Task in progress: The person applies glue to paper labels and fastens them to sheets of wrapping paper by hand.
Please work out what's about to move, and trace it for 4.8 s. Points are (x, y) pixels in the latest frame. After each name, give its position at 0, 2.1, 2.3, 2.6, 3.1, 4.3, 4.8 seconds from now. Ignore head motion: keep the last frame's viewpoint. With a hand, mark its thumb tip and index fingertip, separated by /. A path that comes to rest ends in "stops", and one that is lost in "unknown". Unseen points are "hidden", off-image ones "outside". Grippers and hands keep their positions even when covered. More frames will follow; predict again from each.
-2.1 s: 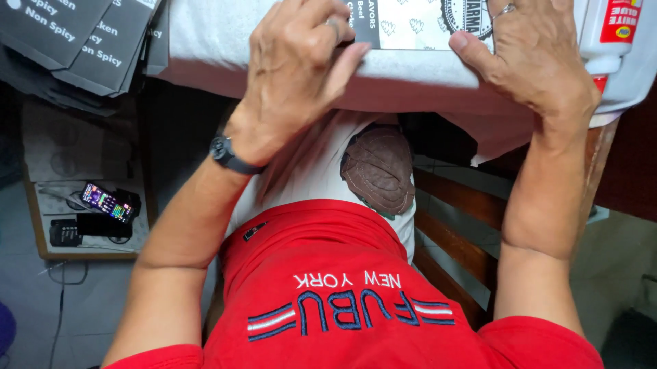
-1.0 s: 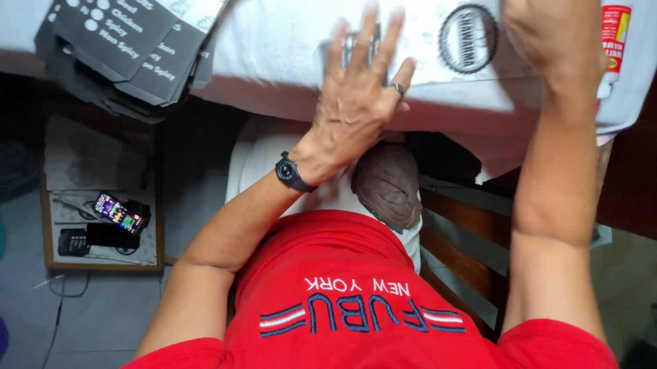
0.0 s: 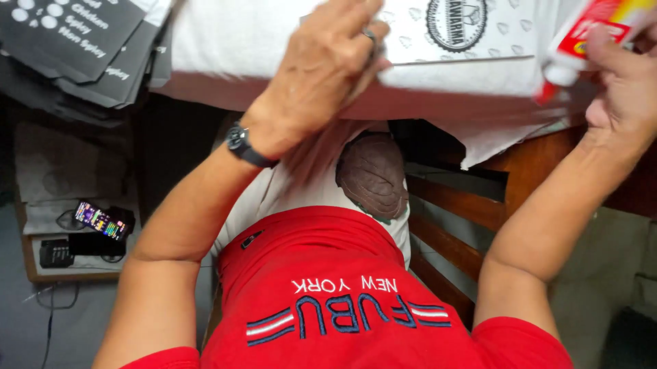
white glue bottle with red label: (593, 33) (479, 32) (385, 31) (587, 11) (581, 16) stops
printed shawarma paper wrapper: (426, 31) hidden hidden hidden (403, 24) (390, 29) (393, 28)
right hand: (595, 29)/(623, 24) (462, 49)/(553, 7) (381, 46)/(436, 1) (622, 5)/outside (493, 26)/(497, 34) (436, 43)/(469, 14) unknown

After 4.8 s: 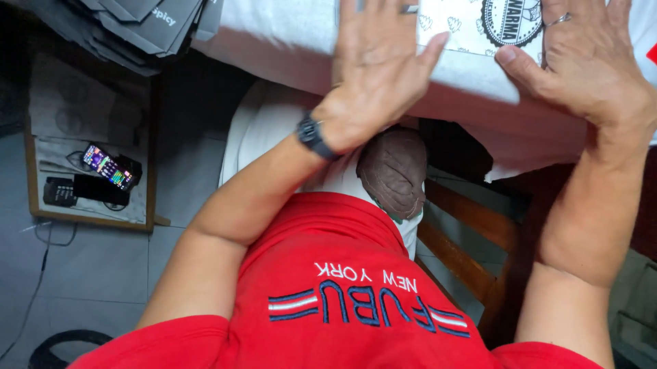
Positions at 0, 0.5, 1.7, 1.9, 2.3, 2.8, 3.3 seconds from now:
printed shawarma paper wrapper: (457, 26) (463, 25) (456, 22) (454, 22) (455, 23) (467, 21) (472, 7)
left hand: (450, 34)/(434, 10) (385, 25)/outside (351, 38)/(351, 35) (350, 30)/(345, 42) (349, 24)/(339, 47) (474, 42)/outside (437, 82)/outside

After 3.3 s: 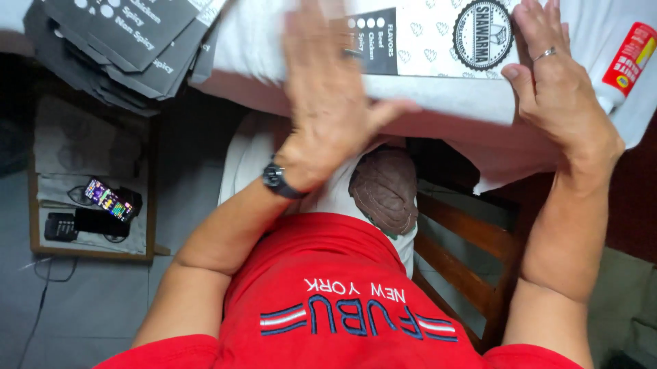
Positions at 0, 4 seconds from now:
white glue bottle with red label: (626, 62) (599, 68)
printed shawarma paper wrapper: (436, 39) (119, 43)
left hand: (414, 104)/(342, 27) (384, 60)/(387, 45)
right hand: (510, 64)/(521, 6) (640, 40)/(618, 55)

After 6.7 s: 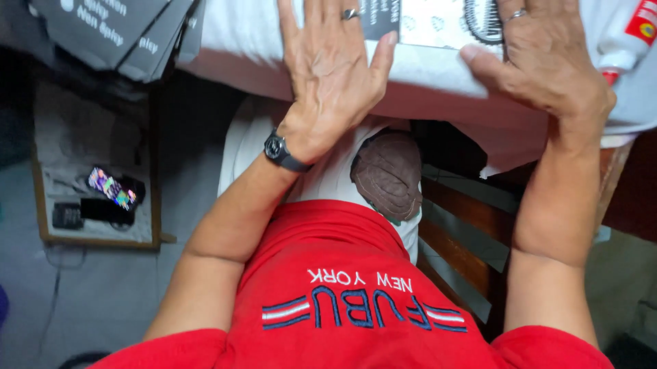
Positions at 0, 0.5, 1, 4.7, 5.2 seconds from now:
white glue bottle with red label: (630, 33) (630, 33) (630, 33) (513, 26) (601, 18)
printed shawarma paper wrapper: (436, 23) (412, 24) (414, 32) (104, 20) (104, 20)
left hand: (394, 35)/outside (370, 39)/outside (390, 56)/outside unknown

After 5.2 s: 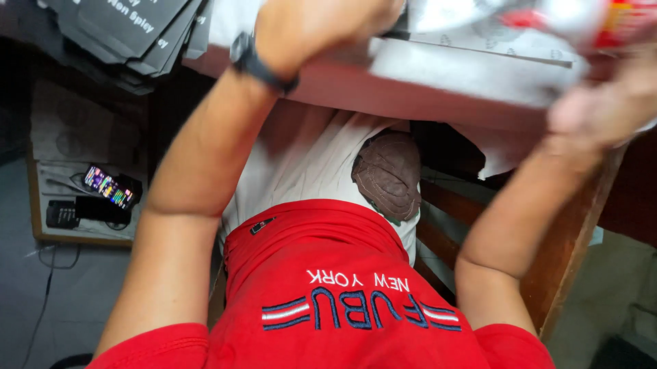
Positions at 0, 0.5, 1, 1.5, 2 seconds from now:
white glue bottle with red label: (601, 23) (614, 31) (631, 42) stops
right hand: (647, 25)/(620, 37) (573, 40)/(566, 47) (549, 38)/(545, 47) unknown

